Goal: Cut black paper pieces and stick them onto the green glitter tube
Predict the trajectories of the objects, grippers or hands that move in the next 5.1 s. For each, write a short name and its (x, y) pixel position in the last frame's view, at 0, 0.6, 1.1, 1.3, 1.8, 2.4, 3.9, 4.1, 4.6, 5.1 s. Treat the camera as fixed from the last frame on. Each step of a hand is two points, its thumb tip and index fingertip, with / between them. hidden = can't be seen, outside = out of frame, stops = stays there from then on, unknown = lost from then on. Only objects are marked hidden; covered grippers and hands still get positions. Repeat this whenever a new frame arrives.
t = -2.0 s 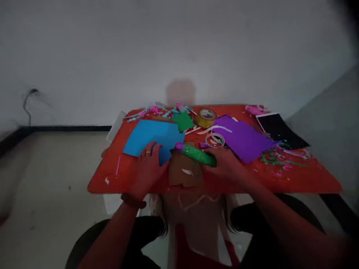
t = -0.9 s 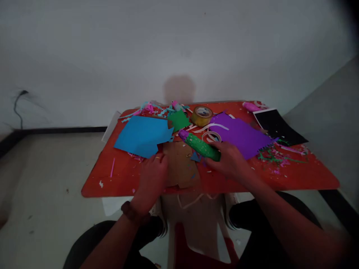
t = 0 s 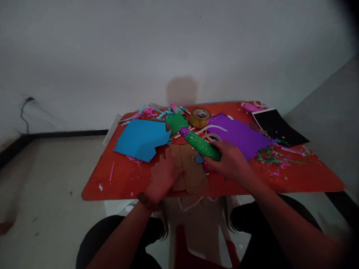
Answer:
green glitter tube: (203, 146) (209, 140) (196, 155) (191, 160) (182, 164) (185, 162) (194, 162) stops
brown cardboard piece: (188, 169) (181, 154) (181, 173) (181, 175) (181, 175) (183, 170) (191, 160) (193, 161) (196, 177) (196, 177)
black paper sheet: (279, 127) (279, 127) (279, 127) (279, 127) (279, 127) (279, 127) (274, 124) (278, 118) (231, 121) (165, 131)
left hand: (182, 169)/(173, 154) (179, 150)/(173, 139) (172, 166)/(163, 157) (168, 168)/(164, 163) (182, 196)/(180, 188) (184, 187)/(182, 185) (195, 171)/(197, 166) (197, 171)/(199, 167) (196, 161)/(187, 151) (170, 141)/(163, 135)
right hand: (206, 156)/(206, 147) (209, 150)/(210, 140) (204, 164)/(200, 153) (204, 166)/(197, 155) (196, 170)/(191, 160) (194, 169)/(192, 149) (290, 122)/(293, 119) (299, 121)/(300, 121) (259, 126)/(258, 129) (217, 152)/(212, 151)

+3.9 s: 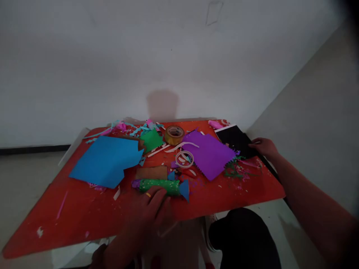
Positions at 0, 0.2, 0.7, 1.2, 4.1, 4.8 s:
brown cardboard piece: (154, 191) (156, 193) (152, 218) stops
black paper sheet: (238, 141) (239, 137) (196, 146) (126, 161) (142, 173) (138, 177)
red-handled scissors: (187, 172) (187, 172) (186, 172) (184, 172) (175, 197) (176, 195)
left hand: (164, 197)/(167, 192) (167, 198)/(169, 193) (164, 188)/(156, 176) (135, 168)/(130, 160) (156, 173)/(156, 173) (158, 178)/(157, 187)
right hand: (248, 140)/(250, 138) (254, 140)/(254, 139) (219, 150)/(220, 152) (190, 172)/(185, 170) (158, 199)/(173, 208) (162, 193)/(172, 207)

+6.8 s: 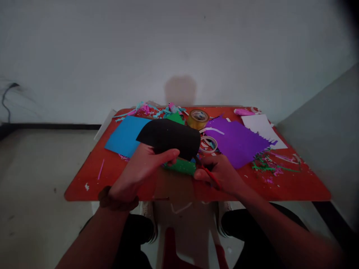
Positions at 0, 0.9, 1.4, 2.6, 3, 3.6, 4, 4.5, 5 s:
black paper sheet: (171, 137) (172, 144) (177, 146) (181, 136) (185, 133) (193, 128) (207, 117) (233, 130) (228, 133)
red-handled scissors: (205, 169) (199, 177) (196, 179) (201, 170) (200, 167) (196, 162) (199, 159) (202, 157) (206, 154)
left hand: (181, 149)/(172, 157) (175, 159)/(166, 159) (176, 160)/(168, 162) (185, 136)/(177, 145) unknown
right hand: (188, 174)/(211, 177) (183, 188)/(207, 184) (181, 190)/(206, 185) (188, 177)/(202, 186) (191, 176)/(204, 181) (186, 173)/(197, 176) (187, 161)/(192, 166) (190, 162)/(197, 162) (195, 160)/(200, 161)

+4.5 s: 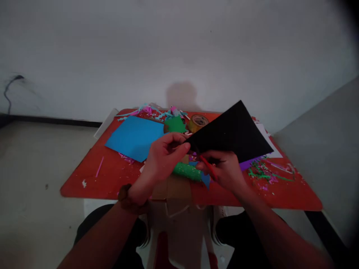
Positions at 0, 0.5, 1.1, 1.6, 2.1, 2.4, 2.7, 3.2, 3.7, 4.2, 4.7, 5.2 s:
black paper sheet: (233, 136) (228, 138) (229, 138) (233, 139) (224, 141) (215, 143) (215, 142) (216, 143) (213, 147) (209, 150) (209, 153) (209, 153)
red-handled scissors: (203, 159) (206, 157) (209, 156) (211, 153) (212, 152) (213, 152) (215, 151) (215, 152) (213, 154) (212, 158) (211, 160) (210, 162)
left hand: (190, 144)/(185, 147) (196, 143)/(191, 144) (205, 136)/(200, 138) (204, 138)/(201, 137) (203, 141)/(198, 141) (204, 137)/(198, 137) (204, 132)/(200, 134) (206, 135)/(200, 136) (202, 139)/(198, 138) (197, 145)/(195, 145) (196, 149)/(195, 150) (195, 152)/(193, 153)
right hand: (191, 163)/(196, 165) (196, 162)/(200, 164) (197, 154)/(202, 161) (199, 154)/(204, 159) (200, 157)/(206, 160) (200, 156)/(208, 161) (201, 155)/(208, 159) (201, 155)/(208, 160) (199, 158)/(208, 163) (200, 163)/(209, 164) (200, 165)/(212, 168) (199, 165)/(211, 168)

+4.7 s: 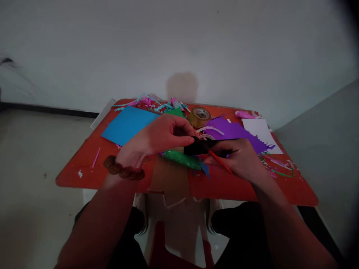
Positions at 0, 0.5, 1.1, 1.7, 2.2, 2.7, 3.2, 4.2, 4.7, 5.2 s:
black paper sheet: (209, 146) (210, 146) (206, 142) (204, 141) (204, 141) (204, 141) (213, 118) (184, 167) (174, 166) (187, 109)
red-handled scissors: (211, 153) (210, 155) (219, 142) (213, 138) (210, 138) (225, 139) (241, 131) (236, 141) (217, 150) (238, 142)
small black paper circle: hidden hidden (188, 125) (163, 142) (163, 172) stops
left hand: (195, 142)/(195, 142) (194, 144)/(192, 145) (192, 125)/(186, 127) (166, 143)/(162, 143) (158, 166)/(161, 169) (191, 135)/(186, 129) (199, 119)/(193, 112) (176, 150)/(162, 132) (171, 154)/(171, 142) (192, 159)/(183, 158)
right hand: (200, 158)/(212, 161) (199, 159)/(211, 162) (207, 142)/(216, 149) (204, 139)/(213, 144) (203, 139)/(212, 145) (221, 141)/(228, 143) (229, 127)/(239, 130) (215, 139)/(224, 141) (199, 157)/(209, 150) (219, 135)/(228, 149)

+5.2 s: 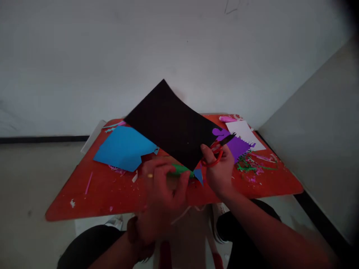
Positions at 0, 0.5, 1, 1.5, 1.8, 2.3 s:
black paper sheet: (172, 126) (129, 108) (142, 109) (141, 114) (141, 110) (148, 108)
red-handled scissors: (218, 148) (202, 154) (190, 163) (190, 162) (190, 162) (191, 165)
left hand: (181, 170)/(173, 170) (165, 147)/(164, 155) (165, 152)/(160, 169) (166, 152)/(160, 170) (165, 153)/(158, 169) (163, 153)/(152, 164)
right hand: (202, 144)/(212, 155) (188, 153)/(195, 159) (178, 162)/(185, 174) (180, 163)/(186, 174) (180, 163)/(187, 174) (177, 167)/(188, 176)

